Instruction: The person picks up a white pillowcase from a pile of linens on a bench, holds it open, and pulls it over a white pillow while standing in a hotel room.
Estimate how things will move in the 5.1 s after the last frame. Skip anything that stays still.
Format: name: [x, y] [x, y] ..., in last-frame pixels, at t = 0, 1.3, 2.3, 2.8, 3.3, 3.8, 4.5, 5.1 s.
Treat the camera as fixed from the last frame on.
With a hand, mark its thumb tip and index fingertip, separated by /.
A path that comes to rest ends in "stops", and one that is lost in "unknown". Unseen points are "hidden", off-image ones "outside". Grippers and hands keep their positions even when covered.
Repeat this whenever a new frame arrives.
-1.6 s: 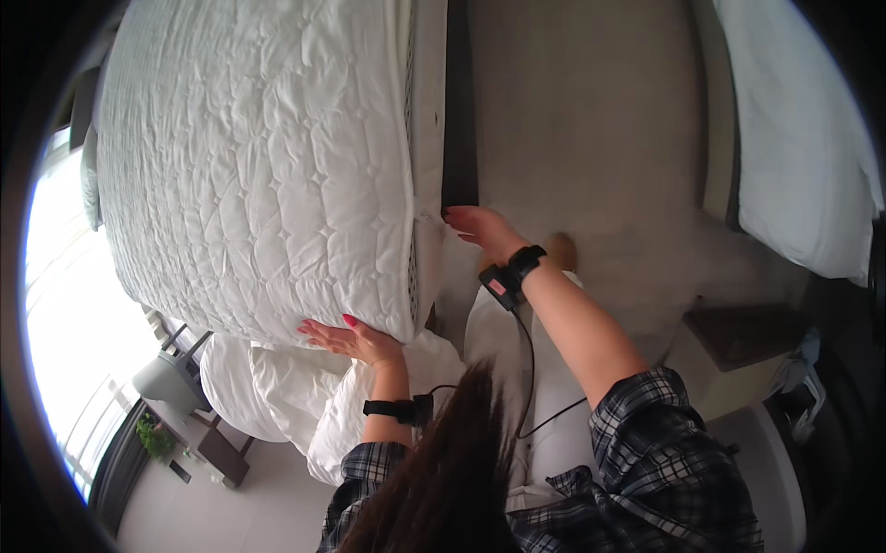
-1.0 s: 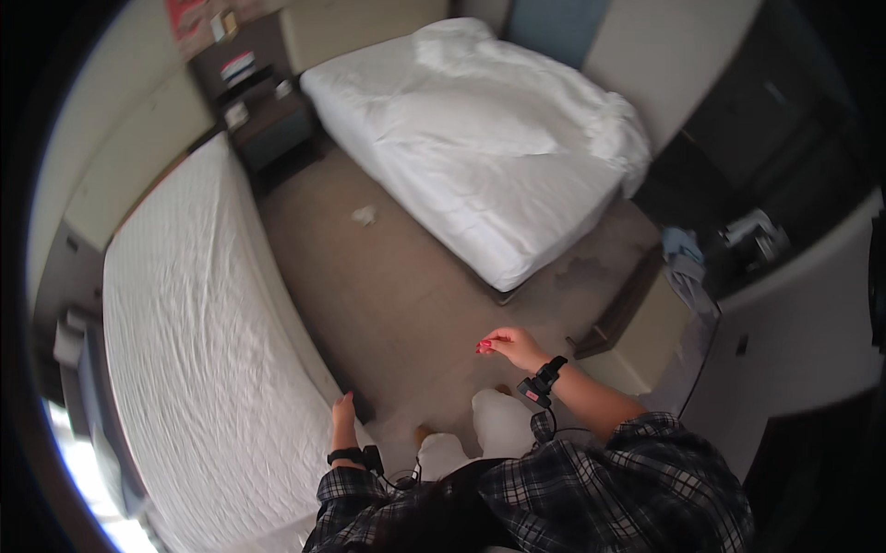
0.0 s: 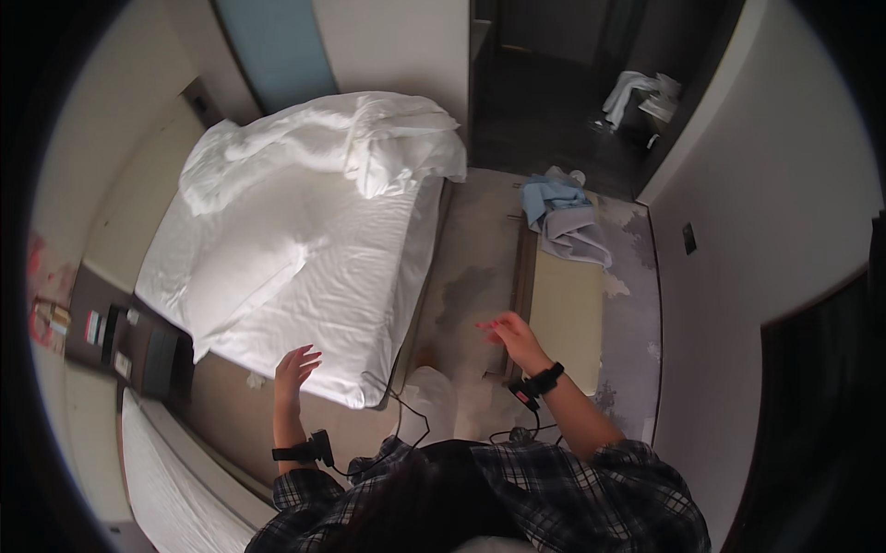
thin white pillowcase: hidden [678, 115] [678, 115] [678, 115] [678, 115] [678, 115] [684, 127] [694, 104]
left hand: [299, 349]/[310, 345] [454, 63]/[460, 72] [571, 52]/[574, 53] [577, 53]/[579, 53] [653, 93]/[654, 96] [660, 112]/[661, 113] [655, 118]/[655, 118] [674, 92]/[675, 92]
right hand: [497, 323]/[494, 322] [551, 110]/[546, 113] [640, 115]/[636, 117] [654, 90]/[656, 92] [667, 111]/[671, 113] [676, 114]/[677, 115] [659, 110]/[658, 110] [681, 107]/[675, 109]

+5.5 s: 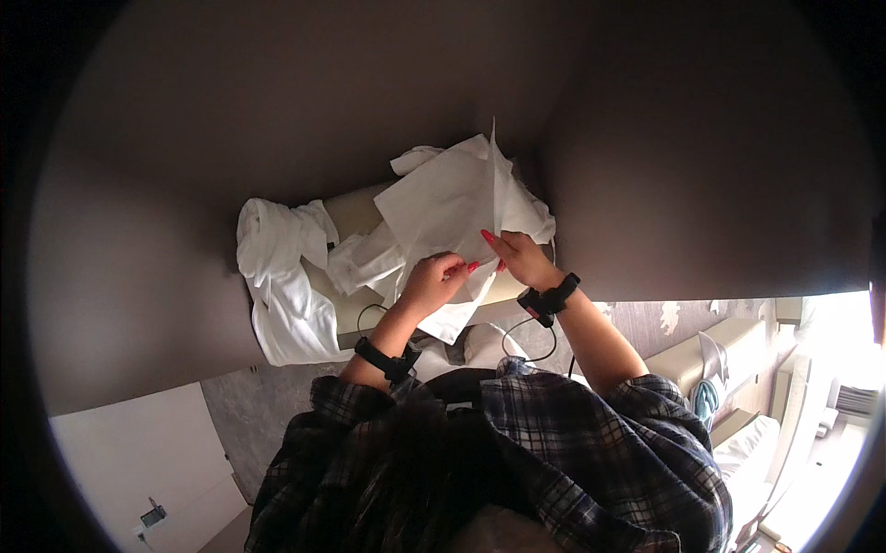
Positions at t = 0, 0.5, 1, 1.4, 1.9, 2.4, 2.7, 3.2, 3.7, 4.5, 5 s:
thin white pillowcase: [480, 214] [482, 219] [444, 222] [417, 199] [418, 131] [409, 189] [433, 194] [143, 313] [289, 350] [327, 389] [333, 386]
left hand: [471, 262]/[463, 265] [474, 274]/[462, 273] [370, 147]/[374, 166] [252, 106]/[268, 118] [189, 88]/[219, 62] [360, 178]/[346, 160] [421, 247]/[418, 252] [353, 198]/[362, 174] [208, 158]/[237, 153] [250, 196]/[261, 199] [261, 243]/[279, 252]
right hand: [489, 234]/[492, 254] [483, 235]/[481, 254] [463, 138]/[462, 168] [403, 47]/[401, 66] outside [399, 34]/[418, 73] [471, 51]/[455, 73] [125, 397]/[117, 430] [273, 414]/[260, 387] [343, 448]/[323, 444] [447, 248]/[456, 262]

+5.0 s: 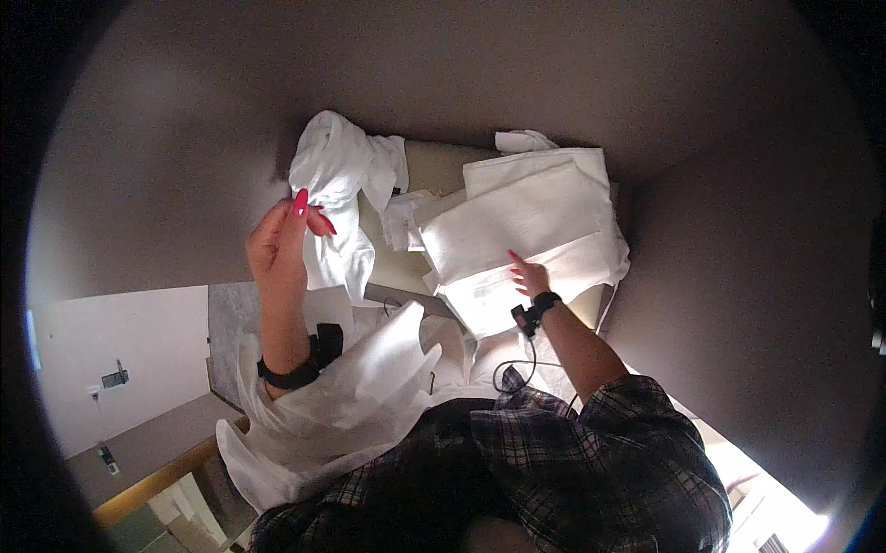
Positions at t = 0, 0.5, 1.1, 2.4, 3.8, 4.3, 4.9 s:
thin white pillowcase: [332, 412] [281, 382] [233, 354] [406, 359] [382, 362] [339, 357] [267, 331]
white pillowcase: [512, 225] [494, 233] [177, 203] [382, 191] stops
folded white sheet: [533, 166] [533, 166] [533, 166] [531, 219] [532, 212] [556, 203] [674, 157]
left hand: [297, 201]/[316, 216] [286, 240]/[297, 250] [190, 213]/[179, 191] [441, 255]/[456, 246] [431, 260]/[446, 255] [389, 224]/[403, 214] [303, 129]/[329, 119]
right hand: [508, 247]/[511, 262] [499, 234]/[493, 256] [150, 199]/[169, 205] [598, 249]/[615, 255] [575, 248]/[568, 251] [558, 205]/[554, 237] [861, 213]/[816, 213]

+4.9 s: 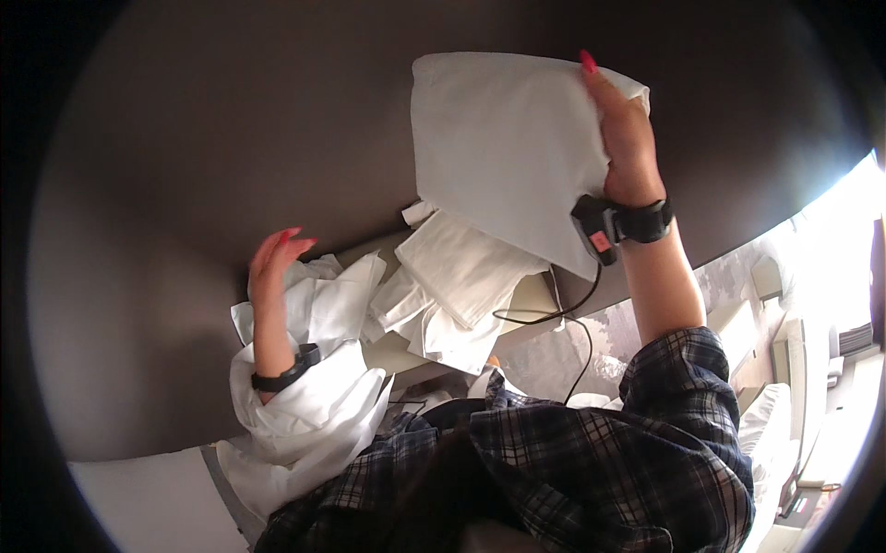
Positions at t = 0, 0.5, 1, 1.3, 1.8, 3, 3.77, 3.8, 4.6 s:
thin white pillowcase: [307, 422] [321, 421] [286, 440] [286, 296] [300, 345] [382, 362] [308, 387] [307, 386] [298, 385]
folded white sheet: [519, 145] [453, 184] [348, 280] hidden [292, 466] [453, 278] [288, 472] [285, 471] [443, 398]
thick folded white sheet: [468, 263] [468, 263] [468, 263] [468, 263] [468, 263] [474, 242] [454, 259] [455, 260] [407, 256]
left hand: [283, 235]/[296, 228] [305, 176]/[326, 166] [210, 162]/[227, 151] [260, 150]/[273, 145] [231, 166]/[249, 179] [322, 264]/[337, 278] [365, 255]/[338, 208] [368, 257]/[346, 214] [330, 178]/[319, 186]
right hand: [593, 68]/[575, 92] [585, 63]/[556, 73] [582, 202]/[500, 234] unknown

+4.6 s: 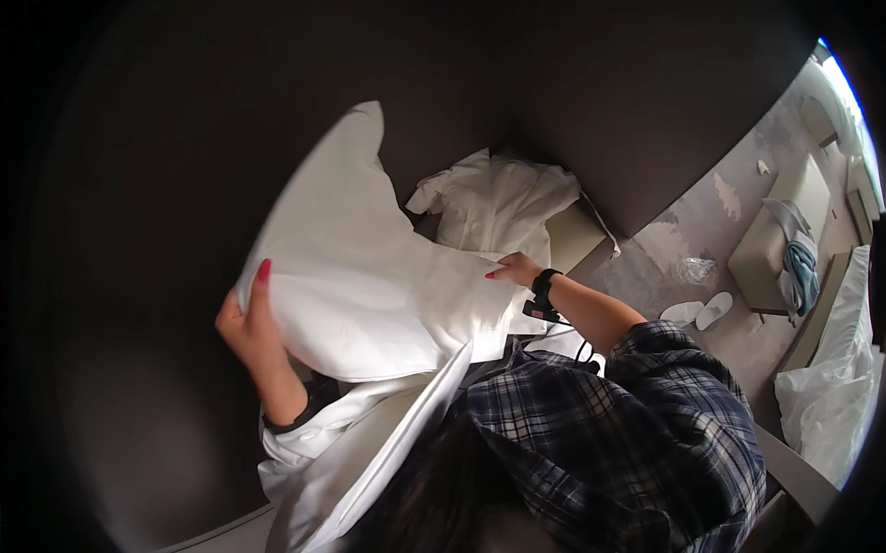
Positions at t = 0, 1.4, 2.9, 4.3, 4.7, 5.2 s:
thin white pillowcase: [321, 440] [323, 480] hidden hidden [277, 469] [307, 415]
folded white sheet: [381, 463] [377, 479] [377, 478] [370, 438] [369, 415] [413, 403]
thick folded white sheet: [374, 283] [356, 331] [303, 372] [292, 352] [292, 293] [301, 259]
white cloth with ties: [519, 207] [519, 207] [519, 207] [523, 249] [572, 267] [608, 251]
left hand: [265, 259]/[267, 265] [231, 368]/[237, 369] [201, 422]/[196, 429] [234, 386]/[238, 390] [213, 325]/[219, 326] [184, 275]/[188, 284]
right hand: [486, 277]/[494, 265] [505, 199]/[532, 205] [522, 249]/[537, 261] [539, 257]/[556, 273] [586, 278]/[588, 271] [624, 279]/[621, 271]

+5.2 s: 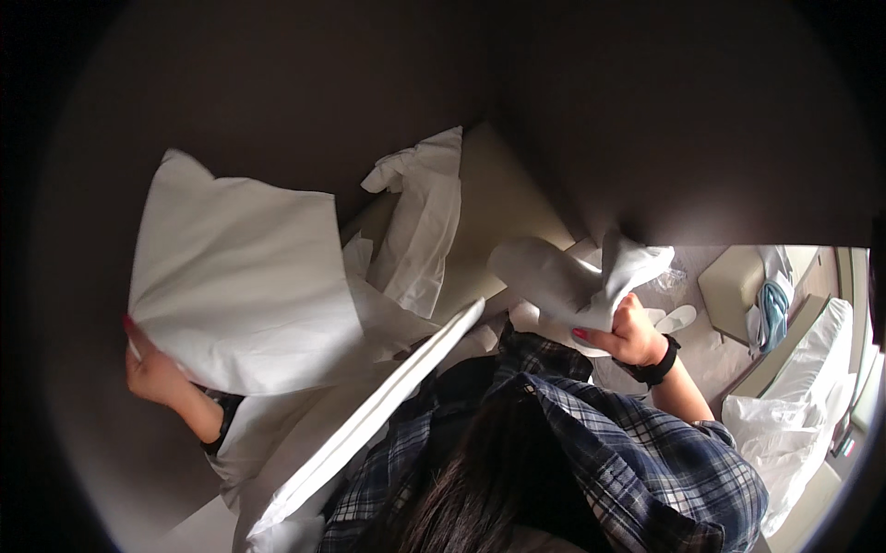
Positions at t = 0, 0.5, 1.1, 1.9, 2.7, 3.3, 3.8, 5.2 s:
thin white pillowcase: [263, 435] [278, 497] [311, 546] hidden [335, 545] [336, 520] [338, 495] [837, 389]
folded white sheet: [360, 422] [367, 461] [374, 472] [400, 475] [377, 464] [381, 477] [426, 483] [828, 405]
thick folded white sheet: [242, 283] [334, 408] [346, 402] [334, 442] [311, 375] [443, 404] [592, 504] [825, 435]
white cloth with ties: [574, 276] [346, 310] [314, 290] [314, 290] [314, 290] [314, 290] [314, 290] hidden
long crumpled white cloth: [422, 214] [422, 214] [422, 214] [432, 213] [477, 204] [477, 204] [477, 204] hidden
left hand: [131, 313]/[137, 313] [337, 365]/[303, 293] [339, 444]/[322, 439] [302, 499]/[306, 504] [287, 436]/[278, 446] [349, 428]/[334, 424] [486, 451]/[478, 442] [839, 386]/[845, 377]
right hand: [583, 330]/[582, 321] [373, 362]/[387, 337] [336, 343]/[338, 352] [418, 212]/[439, 218] [396, 259]/[382, 233] [524, 378]/[514, 367] [626, 524]/[636, 519] [811, 468]/[816, 463]

